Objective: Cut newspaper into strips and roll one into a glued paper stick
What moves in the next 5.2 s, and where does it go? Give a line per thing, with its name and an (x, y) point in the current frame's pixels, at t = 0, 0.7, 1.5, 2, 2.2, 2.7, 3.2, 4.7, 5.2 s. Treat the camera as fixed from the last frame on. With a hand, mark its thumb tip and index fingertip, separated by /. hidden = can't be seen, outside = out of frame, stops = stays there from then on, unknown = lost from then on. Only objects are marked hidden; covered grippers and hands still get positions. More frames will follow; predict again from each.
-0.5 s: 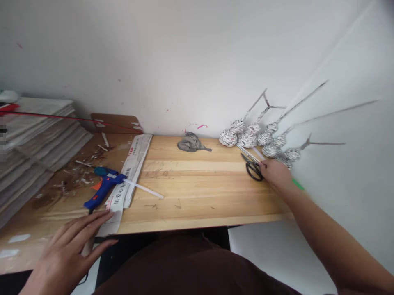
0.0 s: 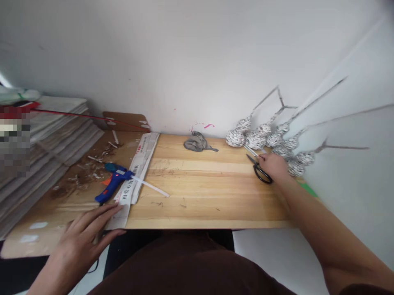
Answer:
newspaper strip with printed headline: (134, 177) (130, 179) (197, 185) (186, 190) (185, 194) (192, 196) (193, 196) (198, 196) (197, 196)
thin metal rolling rod: hidden (94, 231) (164, 238) (164, 209) (164, 200) (169, 164) (166, 151) (190, 160) (189, 158)
left hand: (120, 227)/(122, 205) (99, 233)/(105, 228) (172, 245)/(171, 245) (154, 225)/(148, 231) (163, 194)/(162, 201) (170, 154)/(170, 158) (171, 143)/(168, 147) (190, 161)/(196, 158) (189, 158)/(191, 155)
right hand: (259, 157)/(260, 159) (194, 187)/(191, 189) (211, 136)/(203, 137) (208, 140)/(202, 144) (206, 143)/(200, 147) (203, 148)/(198, 153) (202, 149)/(198, 154) (194, 159)/(194, 159) (194, 157)/(195, 159)

